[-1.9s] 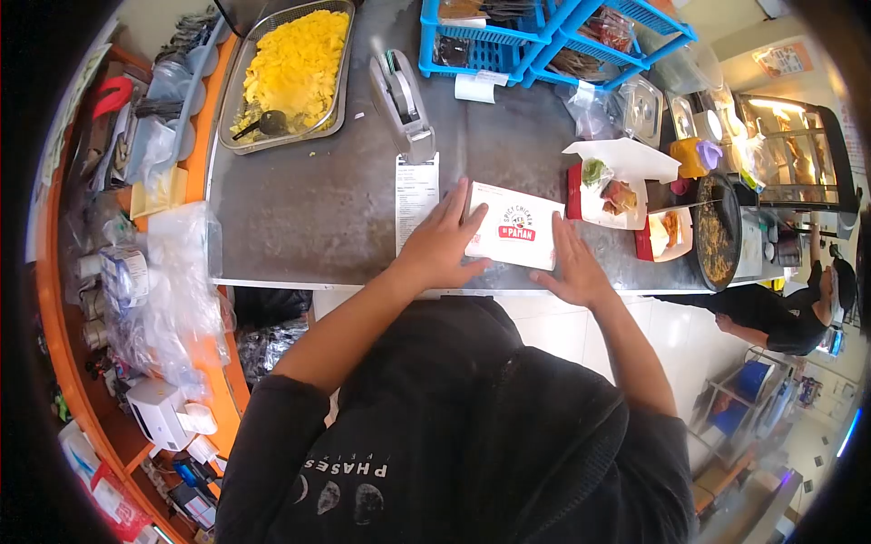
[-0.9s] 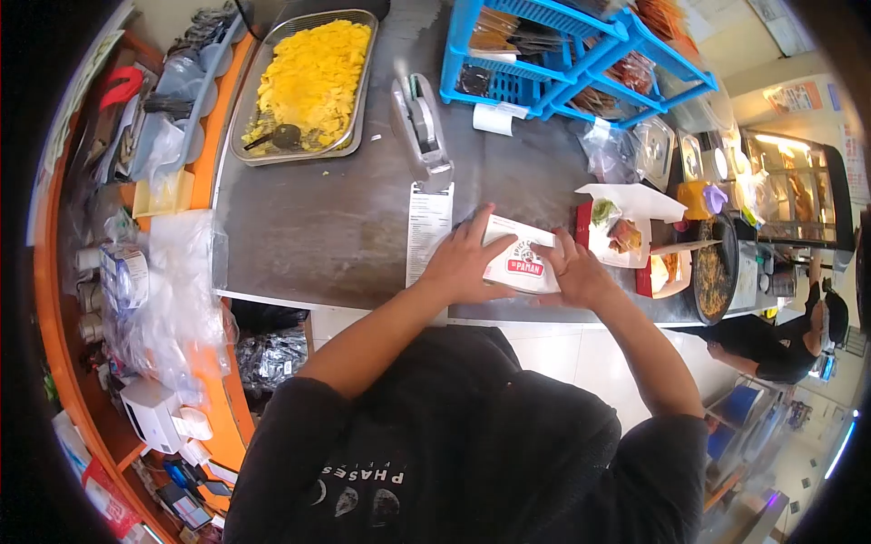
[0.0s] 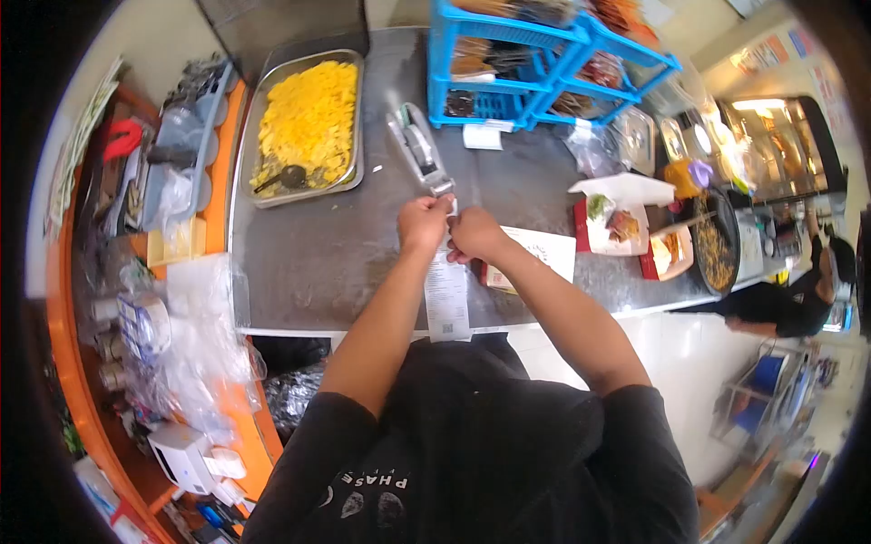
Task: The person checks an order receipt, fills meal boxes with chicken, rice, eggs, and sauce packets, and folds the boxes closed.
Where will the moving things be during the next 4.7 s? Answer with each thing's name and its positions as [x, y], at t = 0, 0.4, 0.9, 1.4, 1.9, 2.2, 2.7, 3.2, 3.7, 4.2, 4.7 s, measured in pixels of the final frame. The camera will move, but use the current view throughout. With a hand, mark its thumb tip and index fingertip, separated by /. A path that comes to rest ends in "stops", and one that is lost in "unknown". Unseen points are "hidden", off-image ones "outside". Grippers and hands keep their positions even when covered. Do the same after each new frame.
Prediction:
white and red meal box: [531, 260] [531, 260] [529, 259] [494, 269] [325, 246] [318, 251] stops
white and red meal box with chicken and greens: [615, 219] [615, 219] [615, 219] [615, 219] [584, 237] [582, 240] [582, 233] [581, 247] [569, 253] [576, 248] [576, 248]
left hand: [451, 196]/[448, 209] [463, 208]/[457, 216] [539, 285]/[556, 231] [503, 303]/[494, 228] [367, 267]/[338, 212] [546, 220]/[536, 190] [559, 199]/[553, 187] [579, 259]/[558, 231] [554, 292]/[552, 247] [557, 289]/[578, 255] [543, 273]/[567, 254]
right hand: [447, 226]/[449, 238] [448, 243]/[456, 254] [523, 288]/[515, 294] [585, 266]/[588, 264] [565, 249]/[569, 244] [629, 216]/[639, 204] [609, 219]/[611, 199] [621, 259]/[607, 230] [594, 295]/[602, 238] [603, 279]/[583, 245] [593, 286]/[582, 247]

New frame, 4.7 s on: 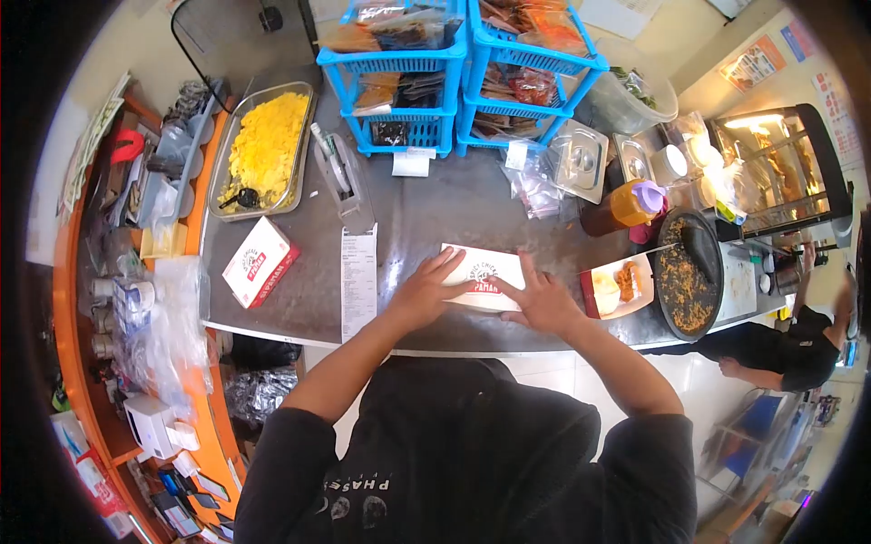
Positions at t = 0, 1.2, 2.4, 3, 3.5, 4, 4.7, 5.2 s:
white and red meal box with chicken and greens: [483, 279] [487, 279] [480, 274] [474, 265] [455, 263] [455, 263] [489, 271] [446, 291]
left hand: [448, 302]/[475, 285] [462, 310]/[473, 288] [466, 305]/[478, 286] [466, 300]/[470, 278] [350, 238]/[362, 235] [360, 225]/[361, 238] [492, 284]/[488, 231] [441, 276]/[439, 261]
right hand: [505, 320]/[491, 278] [498, 319]/[489, 278] [497, 313]/[485, 281] [500, 305]/[485, 266] [340, 221]/[365, 205] [362, 254]/[364, 269] [476, 303]/[464, 314] [457, 318]/[473, 325]

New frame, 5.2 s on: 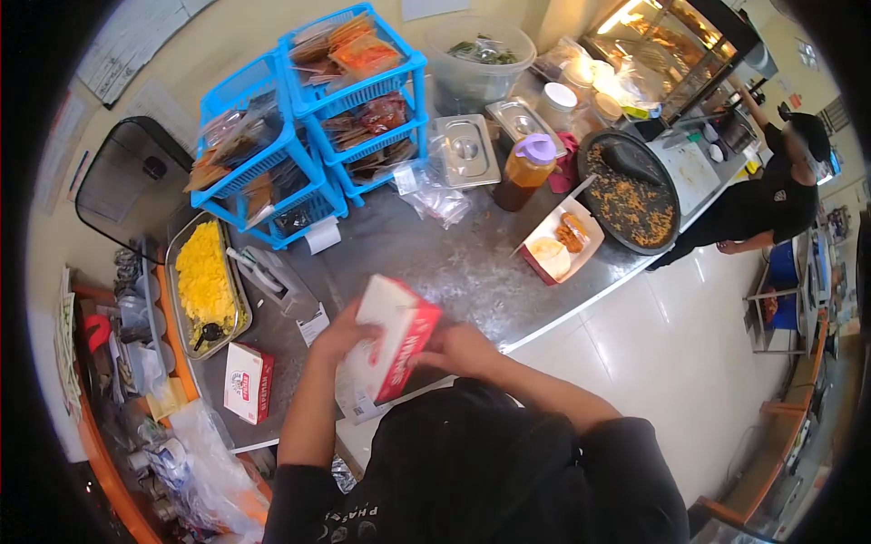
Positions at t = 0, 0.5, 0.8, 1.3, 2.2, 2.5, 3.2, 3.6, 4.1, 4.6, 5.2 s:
white and red meal box with chicken and greens: [395, 336] [230, 399] [225, 391] stops
white and red meal box with chicken and rice: [562, 242] [562, 241] [502, 275] [452, 301] [462, 303] [459, 306] [453, 312] [444, 313] [422, 302] stops
left hand: [384, 325]/[381, 311] [223, 393]/[208, 380] [219, 379]/[205, 371] [398, 305]/[389, 294] [441, 327]/[432, 310] [440, 333]/[421, 315] [443, 348]/[438, 304] [437, 353]/[419, 315] [325, 329]/[324, 322] [302, 307]/[314, 314] [334, 317]/[338, 316]
right hand: [413, 355]/[435, 352] [525, 267]/[534, 262] [465, 308]/[471, 302] [476, 259]/[481, 246] [493, 287]/[478, 269] [493, 303]/[479, 274] [495, 321]/[447, 291] [478, 330]/[436, 309] [325, 326]/[325, 298] [309, 327]/[319, 334] [337, 336]/[342, 339]

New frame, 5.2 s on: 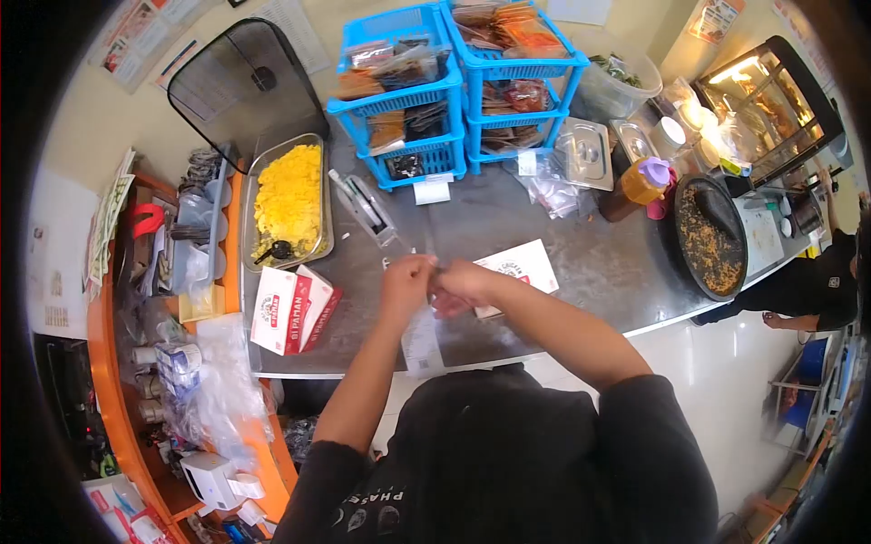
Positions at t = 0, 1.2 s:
white and red meal box with chicken and rice: [516, 277] [426, 343]
left hand: [433, 267]/[435, 267] [428, 347]/[398, 332]
right hand: [431, 286]/[431, 291] [441, 328]/[430, 332]

